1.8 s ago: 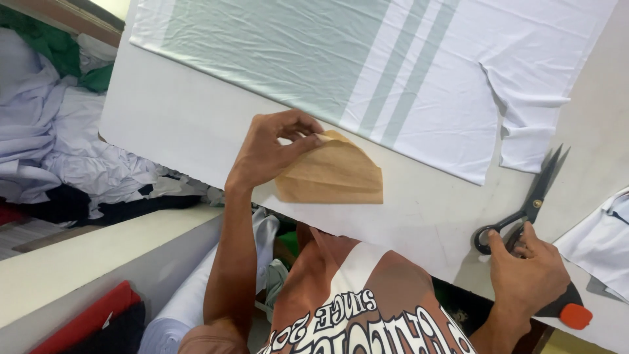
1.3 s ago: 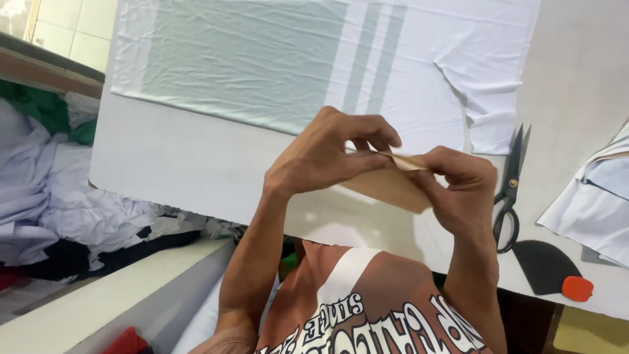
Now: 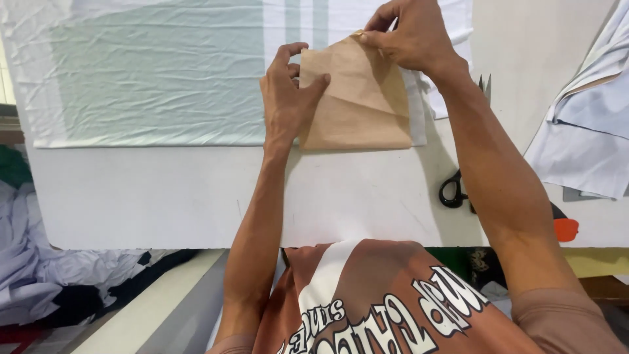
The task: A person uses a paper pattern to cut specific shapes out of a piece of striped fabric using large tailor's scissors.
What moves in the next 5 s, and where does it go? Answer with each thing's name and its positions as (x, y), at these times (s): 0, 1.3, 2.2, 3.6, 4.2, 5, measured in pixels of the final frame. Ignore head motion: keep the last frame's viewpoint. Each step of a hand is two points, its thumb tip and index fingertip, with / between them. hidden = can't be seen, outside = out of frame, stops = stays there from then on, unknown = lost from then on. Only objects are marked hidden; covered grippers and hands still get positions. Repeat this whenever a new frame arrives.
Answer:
black tailor's scissors: (462, 177) (462, 177) (462, 177) (462, 177) (456, 161) (457, 165)
left hand: (325, 77)/(308, 48) (412, 119)/(402, 74) (409, 122)/(397, 71) (406, 134)/(378, 58) (410, 131)/(381, 58) (414, 134)/(380, 64)
right hand: (362, 39)/(368, 40) (371, 40)/(376, 41) (370, 44)/(368, 31) (477, 113)/(479, 106) (452, 186)/(472, 157) (465, 191)/(495, 159)

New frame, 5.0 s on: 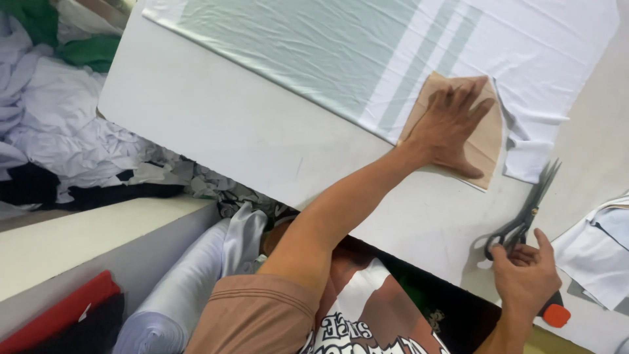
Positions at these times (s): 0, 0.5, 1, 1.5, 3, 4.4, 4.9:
brown paper pattern: (456, 126) (456, 127) (452, 123) (447, 120) stops
black tailor's scissors: (527, 216) (532, 219) (571, 137) (570, 96) (537, 71) (514, 63) (505, 58)
left hand: (477, 178)/(487, 106) (481, 178)/(488, 101) (480, 175)/(485, 99) (474, 172)/(483, 95) (473, 169)/(483, 89) (475, 172)/(485, 96) (474, 170)/(485, 98)
right hand: (500, 246)/(537, 230) (517, 262)/(552, 239) (591, 178)/(575, 149) (606, 128)/(573, 109) (585, 108)/(551, 82) (559, 96)/(530, 71) (546, 92)/(519, 67)

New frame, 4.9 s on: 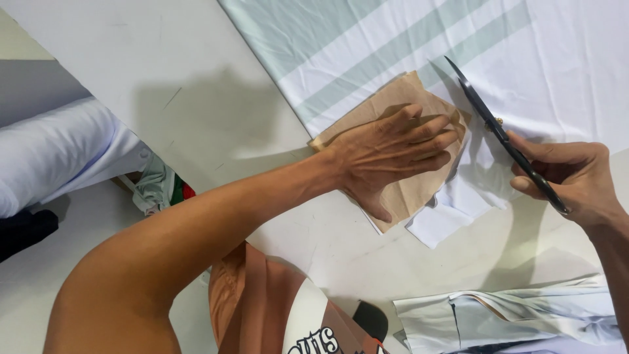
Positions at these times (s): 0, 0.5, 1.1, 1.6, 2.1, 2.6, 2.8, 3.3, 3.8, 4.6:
black tailor's scissors: (499, 133) (492, 117) (479, 97) (469, 74) (455, 55) (441, 33) (437, 26) (425, 3) outside outside
left hand: (386, 222)/(450, 155) (387, 220)/(450, 155) (387, 219)/(445, 150) (385, 224)/(453, 160) (386, 221)/(444, 157) (387, 219)/(444, 156) (388, 220)/(449, 160) (387, 217)/(442, 150) stops
right hand: (512, 185)/(512, 136) (505, 174)/(506, 123) (492, 155)/(491, 103) (483, 133)/(481, 81) (473, 116)/(467, 64) (458, 96)/(453, 43) (453, 89)/(451, 39) (442, 71)/(439, 19) (429, 47)/outside outside

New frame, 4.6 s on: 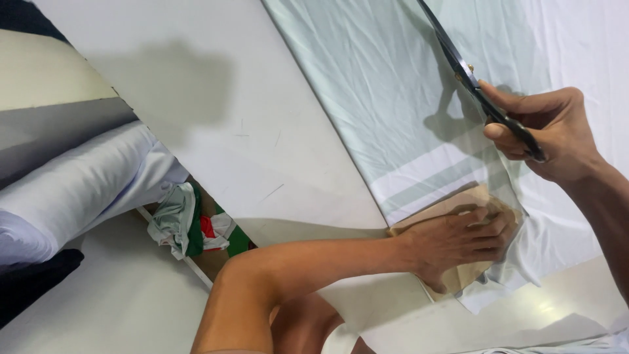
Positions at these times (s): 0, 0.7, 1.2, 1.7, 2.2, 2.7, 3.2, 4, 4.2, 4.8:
brown paper pattern: (458, 236) (463, 239) (462, 239) (462, 238) (462, 239) (464, 240) (465, 241) (465, 240) (464, 240) (469, 245)
black tailor's scissors: (470, 81) (457, 55) (446, 30) (430, 8) outside outside outside outside outside outside
left hand: (448, 283)/(498, 240) (448, 293)/(507, 253) (448, 287)/(501, 247) (459, 265)/(495, 227) (455, 272)/(491, 234) (455, 270)/(498, 228) (453, 276)/(491, 228) (456, 269)/(487, 230) (455, 265)/(488, 228) (461, 270)/(487, 237)
right hand: (488, 136)/(479, 90) (472, 114)/(466, 64) (462, 92)/(456, 40) (449, 73)/(440, 20) (432, 47)/outside (420, 21)/outside outside outside outside outside

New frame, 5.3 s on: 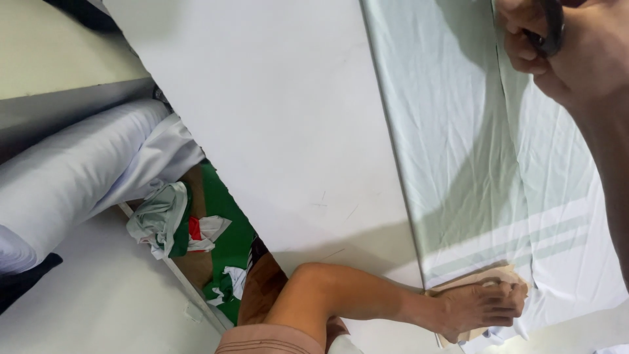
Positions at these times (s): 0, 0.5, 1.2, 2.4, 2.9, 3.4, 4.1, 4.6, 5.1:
brown paper pattern: (480, 297) (478, 288) (471, 301) outside hidden hidden hidden hidden hidden
black tailor's scissors: (550, 22) outside outside outside (276, 160) (232, 30) (267, 4) outside (278, 2)
green and white striped fabric: (496, 148) (496, 148) (496, 148) (496, 148) (496, 148) (553, 84) outside stops
left hand: (469, 334)/(510, 308) (473, 344)/(537, 325) (406, 305)/(424, 310) (395, 332)/(389, 334) outside outside outside stops
right hand: (508, 13)/(549, 24) (570, 309)/outside outside outside (222, 227)/(275, 179) (135, 55)/(222, 57) (167, 1)/(251, 26) outside/(250, 21) (182, 1)/(259, 24)

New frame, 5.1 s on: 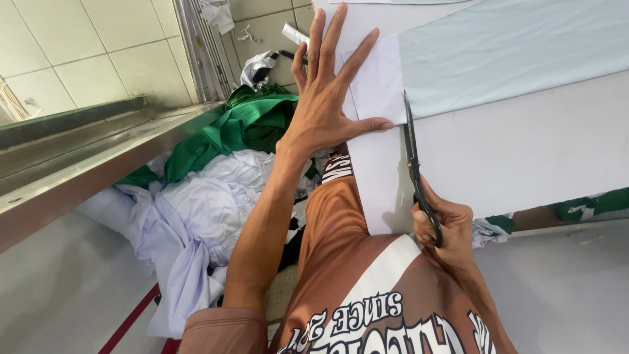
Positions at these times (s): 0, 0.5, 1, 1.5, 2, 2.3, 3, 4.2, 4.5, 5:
black tailor's scissors: (414, 165) (412, 154) (413, 143) (414, 134) (416, 124) (418, 121) (418, 118) (459, 134) (481, 139) (495, 146)
small white fabric strip: (378, 81) (378, 81) (378, 81) (378, 81) (378, 81) (378, 81) (374, 83) (372, 106) (368, 103) (384, 134)
left hand: (399, 127)/(376, 38) (399, 126)/(374, 38) (398, 130)/(374, 38) (402, 128)/(374, 38) (402, 126)/(375, 36) (404, 126)/(375, 37) (401, 117)/(373, 41) (372, 100)/(352, 77) (356, 81)/(349, 85) (402, 190)/(409, 191)
right hand: (417, 217)/(422, 177) (413, 206)/(418, 167) (414, 196)/(419, 157) (415, 187)/(417, 146) (420, 179)/(420, 137) (427, 172)/(425, 136) (428, 167)/(424, 132) (456, 190)/(465, 148) (471, 195)/(484, 155) (482, 202)/(498, 161)

